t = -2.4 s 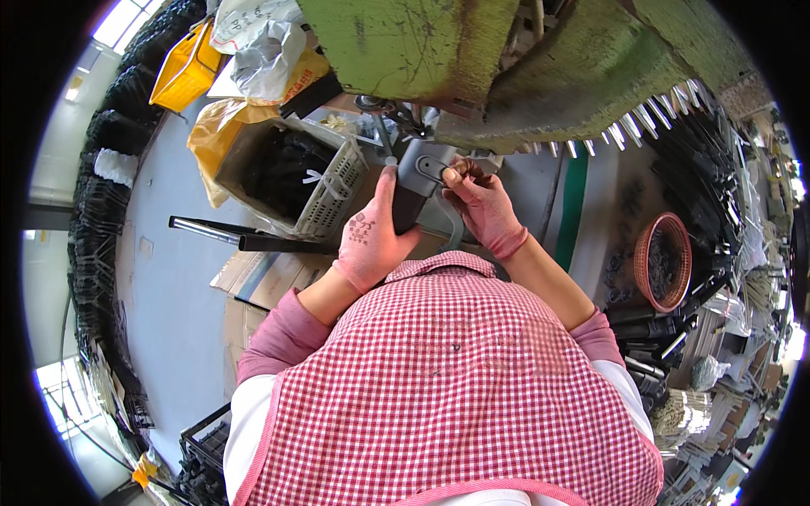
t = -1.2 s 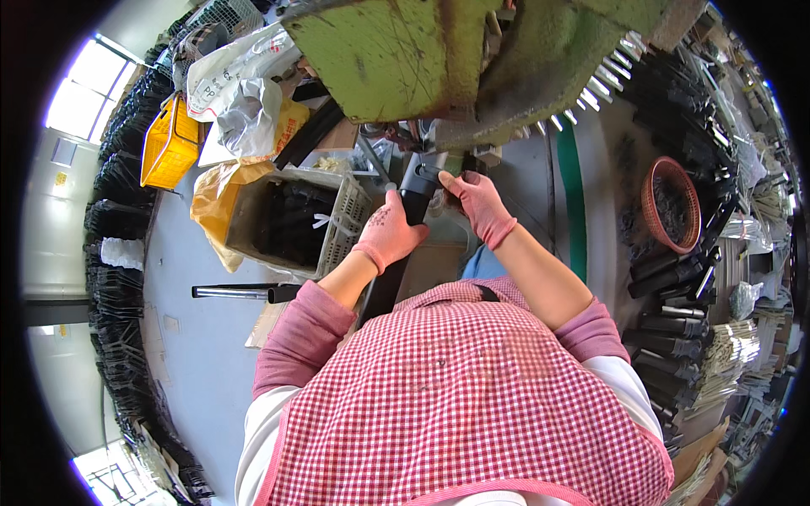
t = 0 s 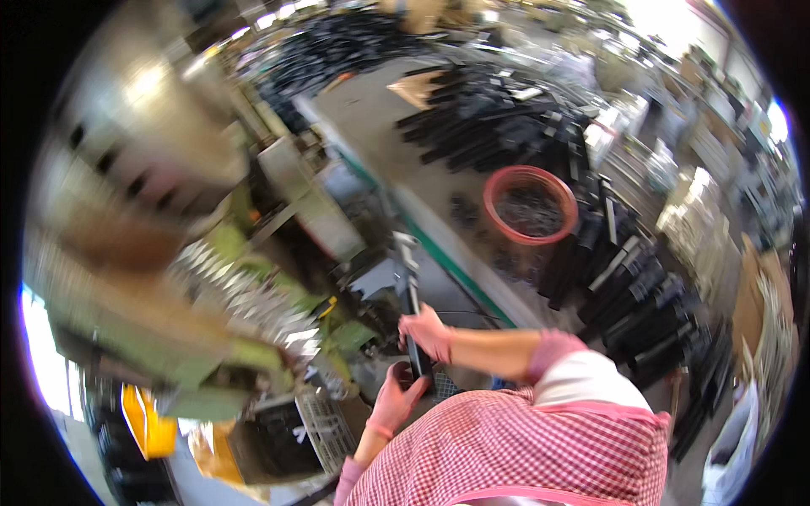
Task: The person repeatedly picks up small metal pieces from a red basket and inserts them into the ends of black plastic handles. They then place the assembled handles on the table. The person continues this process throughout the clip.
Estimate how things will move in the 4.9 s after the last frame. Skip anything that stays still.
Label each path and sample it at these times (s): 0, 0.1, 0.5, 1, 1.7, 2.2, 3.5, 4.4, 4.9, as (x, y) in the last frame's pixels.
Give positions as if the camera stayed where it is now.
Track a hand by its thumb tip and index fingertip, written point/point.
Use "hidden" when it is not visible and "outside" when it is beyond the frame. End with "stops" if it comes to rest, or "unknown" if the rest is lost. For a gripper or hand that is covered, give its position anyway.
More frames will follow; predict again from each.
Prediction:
black handle with grey end: (411, 310) (417, 230) hidden hidden hidden hidden hidden hidden hidden
black handle with grey end: hidden hidden (602, 219) (592, 224) (404, 338) (377, 402) (330, 411) (331, 405) (398, 347)
small dark clip: hidden hidden hidden hidden (502, 284) (394, 307) (317, 374) hidden hidden
left hand: (423, 381)/(409, 368) (422, 376)/(413, 365) (446, 359)/(444, 354) (538, 243)/(534, 232) (419, 347)/(375, 316) (398, 417)/(356, 393) (343, 408)/(312, 400) (338, 405)/(312, 401) (403, 428)/(384, 408)
right hand: (397, 319)/(400, 311) (400, 221)/(403, 217) (603, 222)/(611, 223) (569, 281)/(572, 274) (502, 288)/(502, 286) (397, 310)/(389, 305) (321, 368)/(327, 366) (332, 359)/(333, 355) (400, 276)/(397, 282)

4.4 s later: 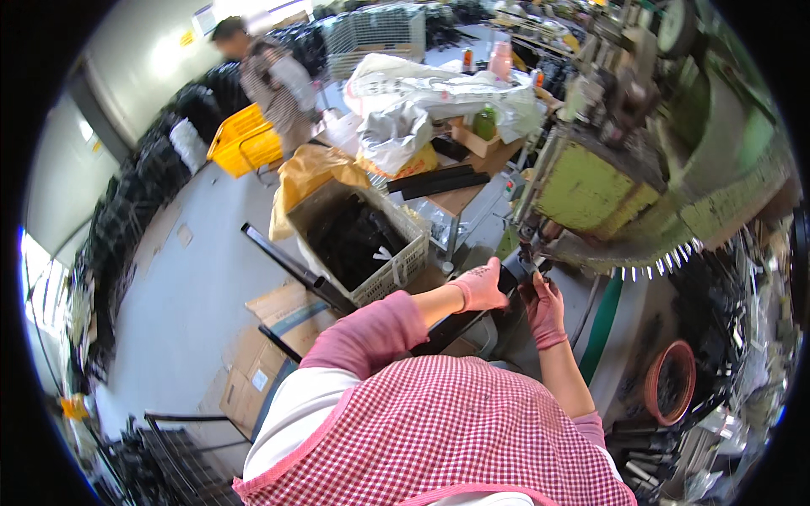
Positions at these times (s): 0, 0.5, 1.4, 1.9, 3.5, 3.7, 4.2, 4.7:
black handle with grey end: (491, 291) (575, 332) hidden hidden hidden hidden hidden hidden
black handle with grey end: hidden (663, 423) (651, 424) (656, 429) (565, 339) (558, 336) (517, 314) (499, 288)
small dark clip: hidden hidden hidden hidden (595, 354) (577, 334) (538, 295) (527, 261)
left hand: (505, 300)/(489, 271) (513, 369)/(511, 342) (581, 376)/(578, 371) (637, 394)/(639, 392) (552, 360)/(556, 316) (549, 360)/(549, 314) (521, 337)/(509, 292) (508, 301)/(497, 260)
right hand: (538, 277)/(539, 275) (622, 307)/(616, 306) (629, 416)/(644, 431) (640, 427)/(641, 426) (599, 367)/(596, 355) (587, 345)/(581, 336) (554, 303)/(553, 300) (537, 271)/(535, 260)

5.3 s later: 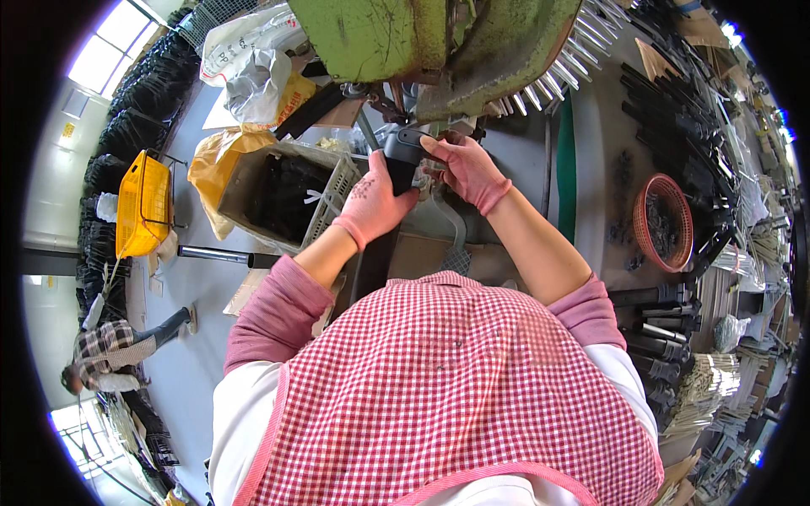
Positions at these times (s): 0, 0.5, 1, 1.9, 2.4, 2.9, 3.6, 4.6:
black handle with grey end: (394, 183) (396, 192) (396, 188) (634, 100) hidden hidden hidden hidden
black handle with grey end: hidden hidden hidden hidden (648, 294) (642, 258) (639, 203) (491, 198)
small dark clip: (413, 138) (420, 149) (421, 152) hidden hidden hidden hidden hidden
small dark clip: hidden hidden hidden hidden (638, 263) (638, 263) (630, 261) (522, 202)
left hand: (416, 193)/(384, 167) (412, 199)/(385, 172) (409, 198)/(383, 175) (495, 266)/(506, 232) (550, 276)/(553, 262) (628, 221)/(626, 209) (601, 234)/(611, 195) (482, 224)/(466, 173)
right hand: (439, 140)/(431, 134) (437, 153)/(439, 156) (434, 154)/(438, 157) (651, 114)/(651, 113) (633, 283)/(654, 302) (613, 258)/(621, 258) (617, 264)/(627, 268) (529, 209)/(523, 200)

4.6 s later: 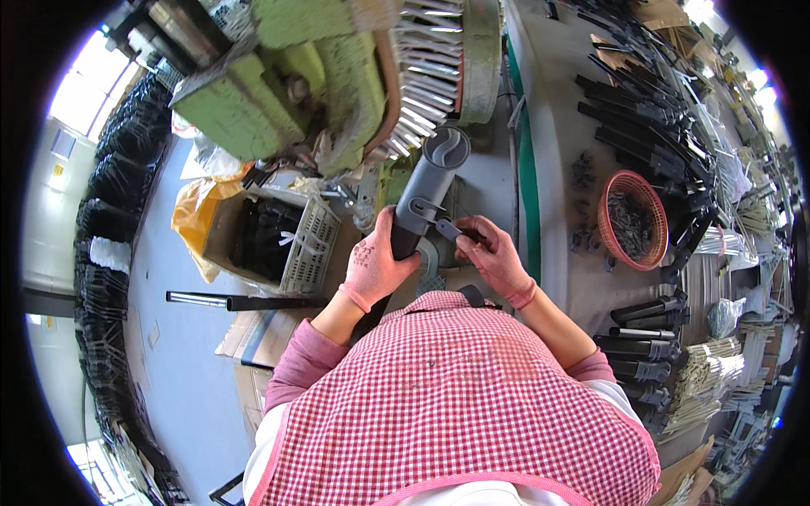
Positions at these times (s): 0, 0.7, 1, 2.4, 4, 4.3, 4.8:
black handle with grey end: (406, 234) (342, 224) (334, 228) (391, 262) hidden hidden hidden
black handle with grey end: hidden hidden hidden hidden (544, 227) (506, 234) (473, 207)
small dark clip: (448, 230) (351, 188) (346, 185) hidden hidden hidden hidden
small dark clip: hidden hidden hidden hidden (604, 269) (602, 264) (544, 223)
left hand: (416, 256)/(395, 210) (353, 237)/(318, 201) (348, 239)/(322, 210) (382, 287)/(380, 236) (612, 199)/(613, 214) (558, 212)/(564, 222) (508, 216)/(498, 159)
right hand: (460, 236)/(456, 227) (369, 188)/(367, 183) (364, 185)/(361, 185) (417, 243)/(405, 242) (591, 277)/(597, 271) (595, 272)/(603, 262) (553, 240)/(547, 227)

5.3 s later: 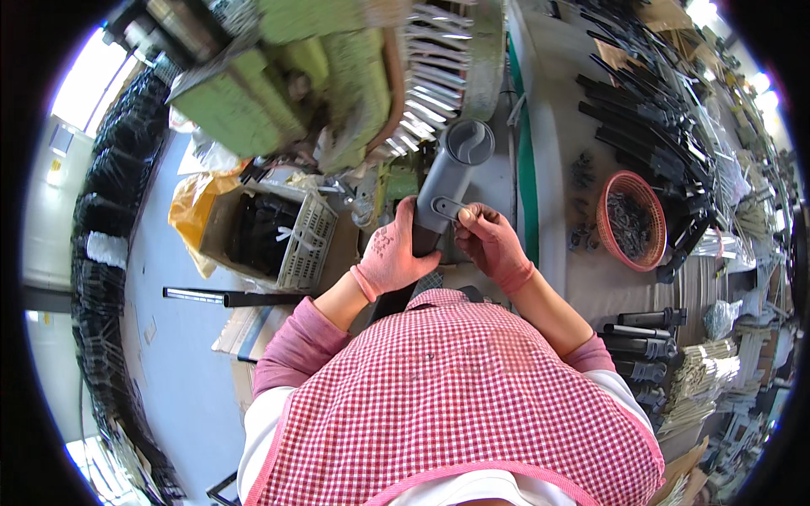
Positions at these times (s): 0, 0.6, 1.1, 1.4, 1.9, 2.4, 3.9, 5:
black handle with grey end: (424, 234) (340, 226) (336, 230) (341, 226) (334, 222) (472, 216) hidden hidden
black handle with grey end: hidden hidden hidden hidden hidden hidden (626, 330) (475, 258)
small dark clip: (449, 209) (355, 184) (355, 191) (360, 191) hidden hidden hidden hidden
left hand: (434, 253)/(412, 196) (355, 228)/(324, 201) (355, 235)/(336, 214) (356, 236)/(336, 214) (351, 228)/(334, 205) (481, 235)/(472, 199) (535, 275)/(537, 267) (476, 277)/(470, 222)
right hand: (465, 212)/(468, 216) (365, 182)/(361, 177) (366, 189)/(367, 192) (371, 190)/(374, 196) (380, 184)/(382, 183) (418, 272)/(414, 263) (647, 316)/(649, 329) (551, 161)/(545, 153)

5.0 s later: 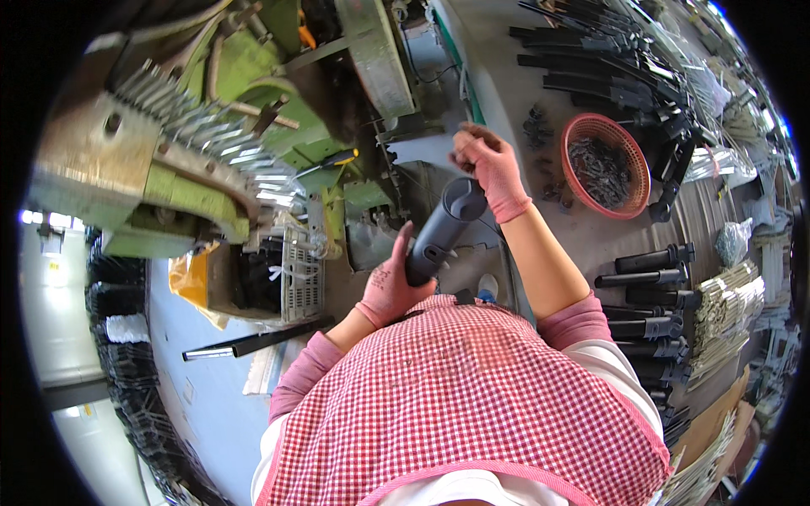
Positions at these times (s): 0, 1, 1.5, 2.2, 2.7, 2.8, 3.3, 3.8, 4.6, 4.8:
black handle with grey end: (424, 263) (288, 262) (286, 265) (296, 261) (300, 272) (293, 268) (299, 265) (280, 264) (518, 174) (576, 33)
small dark clip: (461, 149) (287, 234) (289, 225) (291, 225) (301, 226) (301, 227) (308, 222) hidden hidden hidden
left hand: (431, 281)/(410, 228) (305, 264)/(276, 254) (301, 260)/(275, 251) (314, 258)/(299, 254) (312, 283)/(287, 264) (305, 282)/(284, 261) (308, 281)/(286, 260) (294, 285)/(273, 257) (436, 297)/(430, 280) (426, 299)/(420, 287)
right hand: (471, 139)/(466, 131) (302, 227)/(305, 223) (296, 219)/(301, 218) (291, 222)/(309, 222) (317, 219)/(321, 220) (318, 224)/(324, 226) (329, 224)/(331, 225) (310, 220)/(308, 219) (489, 177)/(494, 181) (566, 49)/(566, 49)

